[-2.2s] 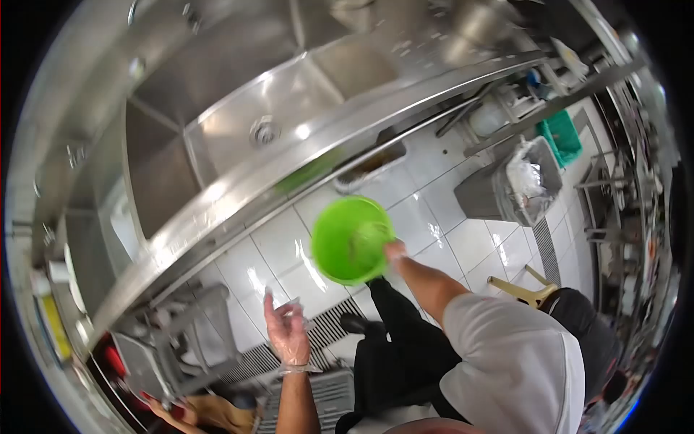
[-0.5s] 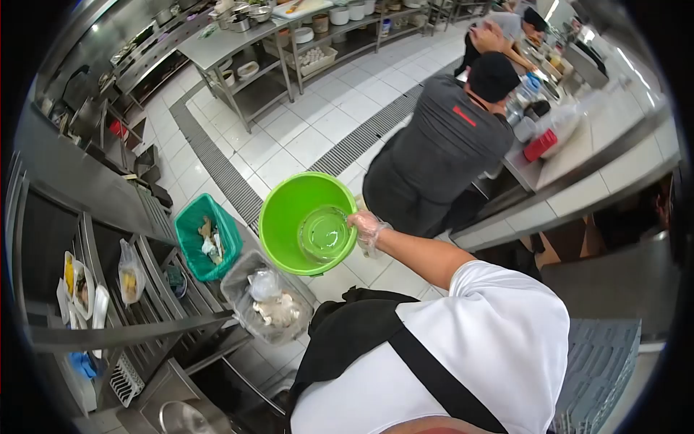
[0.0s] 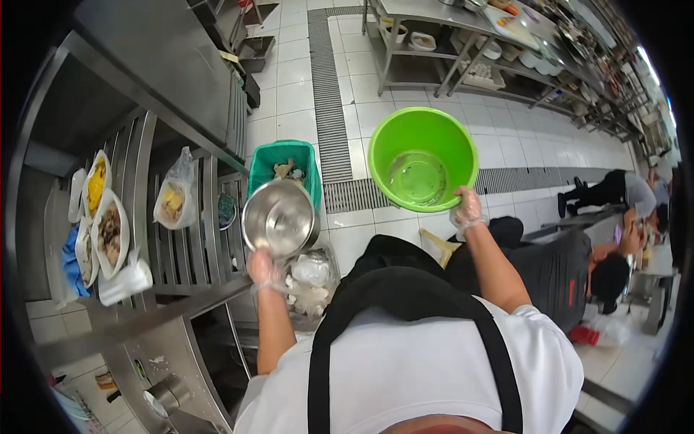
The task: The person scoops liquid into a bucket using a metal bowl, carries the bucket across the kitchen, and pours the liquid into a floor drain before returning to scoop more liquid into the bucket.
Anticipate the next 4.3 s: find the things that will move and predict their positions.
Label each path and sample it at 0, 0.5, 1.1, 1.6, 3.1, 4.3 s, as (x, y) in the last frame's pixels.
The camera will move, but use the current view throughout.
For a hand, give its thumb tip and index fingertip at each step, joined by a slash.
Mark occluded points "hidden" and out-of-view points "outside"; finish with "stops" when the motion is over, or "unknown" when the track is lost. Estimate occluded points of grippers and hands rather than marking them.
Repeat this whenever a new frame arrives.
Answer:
green plastic bucket: (422, 159) (382, 64) outside outside (266, 11) hidden
deep stainless steel bowl: (280, 219) (258, 136) (249, 77) (244, 51) (269, 4) (247, 11)
left hand: (269, 255)/(269, 256) (254, 139)/(253, 137) (246, 64)/(246, 65) (247, 34)/(245, 37) outside outside
right hand: (458, 190)/(456, 187) (415, 84)/(414, 86) outside outside (272, 7)/(272, 8) outside

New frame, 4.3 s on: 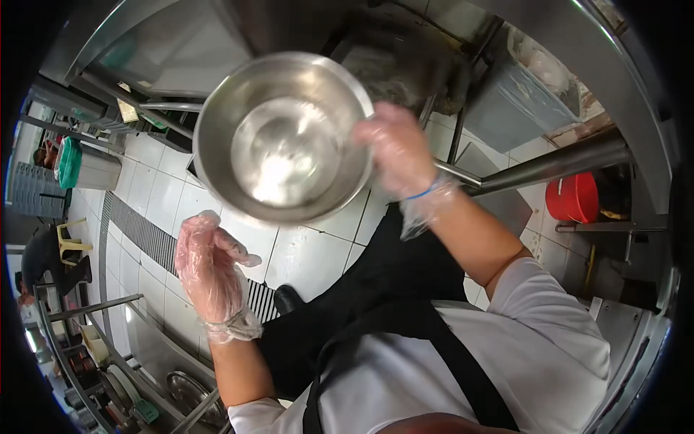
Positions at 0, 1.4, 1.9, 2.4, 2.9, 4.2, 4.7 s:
deep stainless steel bowl: (284, 138) (380, 74) (386, 62) (368, 60) (370, 75) (369, 72) (354, 88)
left hand: (202, 225)/(215, 219) (219, 237)/(224, 241) (207, 241)/(215, 240) (189, 254)/(200, 248) (259, 215)/(260, 219) (250, 225)/(253, 234) (231, 230)/(238, 236)
right hand: (358, 128)/(362, 132) (398, 75)/(401, 76) (414, 65)/(412, 68) (401, 51)/(405, 54) (404, 63)/(408, 65) (399, 50)/(402, 50) (378, 70)/(383, 68)

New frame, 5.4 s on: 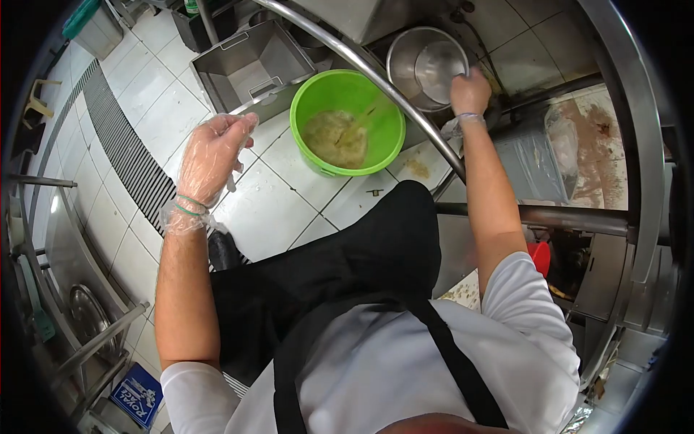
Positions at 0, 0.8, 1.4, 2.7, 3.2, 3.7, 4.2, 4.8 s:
deep stainless steel bowl: (427, 68) (424, 79) (420, 76) (449, 67) (448, 66) (428, 70) (426, 67) (442, 63)
left hand: (254, 117)/(249, 129) (253, 129)/(249, 141) (249, 125)/(247, 136) (231, 103)/(234, 111) (232, 102)/(236, 112) (235, 101)/(237, 111) (240, 99)/(242, 110) (238, 110)/(238, 121)
right hand: (462, 77)/(463, 74) (437, 81)/(436, 80) (446, 93)/(442, 96) (478, 81)/(477, 83) (479, 80)/(480, 83) (462, 82)/(464, 83) (454, 81)/(457, 85) (460, 66)/(466, 72)

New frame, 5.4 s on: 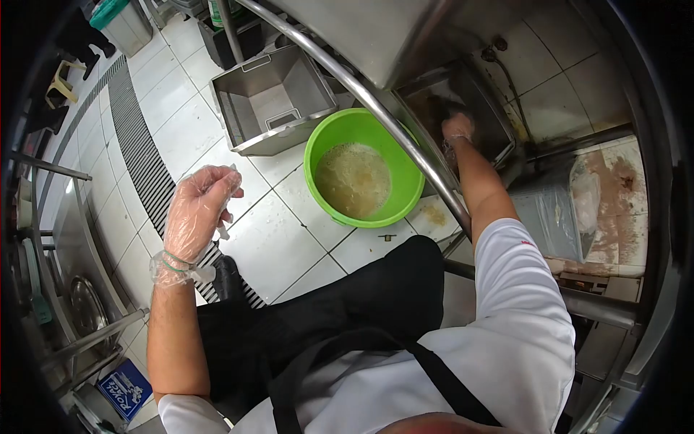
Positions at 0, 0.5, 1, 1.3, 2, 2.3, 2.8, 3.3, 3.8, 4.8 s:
deep stainless steel bowl: (445, 111) (437, 114) (460, 116) (487, 111) (483, 133) (478, 130) (461, 122) (452, 126) (483, 105) (442, 132)
left hand: (235, 176)/(237, 184) (222, 179)/(227, 184) (210, 170)/(219, 173) (204, 172)/(215, 171) (192, 170)/(207, 169) (196, 166)/(212, 164) (202, 162)/(216, 162) (223, 155)/(233, 156) (220, 167)/(228, 171) (223, 176)/(227, 180)
right hand: (448, 121)/(451, 122) (460, 129)/(455, 135) (477, 135)/(474, 140) (502, 140)/(502, 141) (513, 154)/(513, 155) (513, 152)/(513, 154) (500, 141)/(498, 144) (480, 140)/(483, 145) (512, 117)/(513, 115) (452, 134)/(454, 132)

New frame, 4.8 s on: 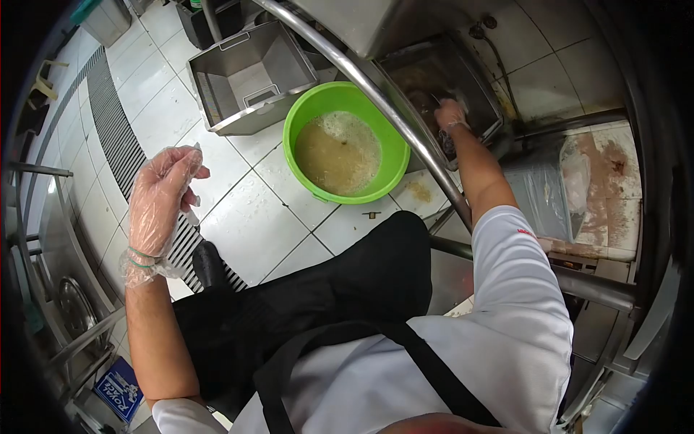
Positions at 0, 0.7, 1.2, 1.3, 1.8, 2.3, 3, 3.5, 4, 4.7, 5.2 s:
deep stainless steel bowl: (427, 106) (434, 94) (467, 87) (474, 88) (468, 95) (462, 101) (448, 98) (459, 81) (446, 96) (422, 95) (437, 86)
left hand: (194, 154)/(199, 159) (188, 148)/(196, 154) (172, 148)/(187, 150) (166, 153)/(184, 152) (146, 153)/(166, 149) (156, 153)/(175, 147) (167, 146)/(183, 144) (179, 146)/(193, 146) (183, 149)/(187, 155) (181, 151)/(187, 159) (149, 154)/(163, 155)
right hand: (438, 108)/(440, 107) (457, 111)/(454, 111) (482, 110)/(481, 112) (493, 110)/(492, 113) (497, 116)/(493, 122) (498, 124)/(496, 125) (479, 117)/(481, 124) (491, 100)/(492, 103) (459, 89)/(463, 91) (434, 113)/(434, 114) (459, 104)/(454, 103)

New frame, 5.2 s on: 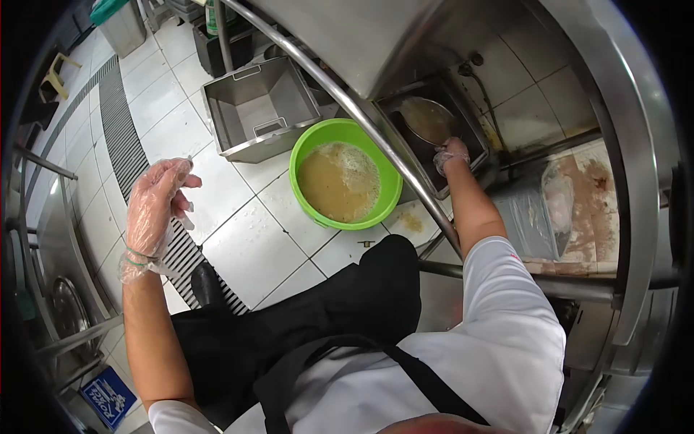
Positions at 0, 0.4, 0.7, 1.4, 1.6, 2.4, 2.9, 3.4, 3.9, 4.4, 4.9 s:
deep stainless steel bowl: (427, 123) (458, 122) (462, 126) (447, 143) (448, 142) (427, 133) (421, 133) (453, 109) (434, 126) (421, 129) (417, 134)
left hand: (182, 165)/(191, 169) (171, 159)/(187, 157) (164, 161)/(181, 158) unknown
right hand: (447, 138)/(443, 138) (474, 142)/(472, 143) (485, 146)/(482, 148) (477, 155)/(478, 156) (481, 154)/(480, 154) (461, 135)/(464, 136) (446, 136)/(449, 138) (470, 116)/(473, 117) (445, 127)/(447, 128) (429, 134)/(429, 135) (421, 143)/(425, 144)

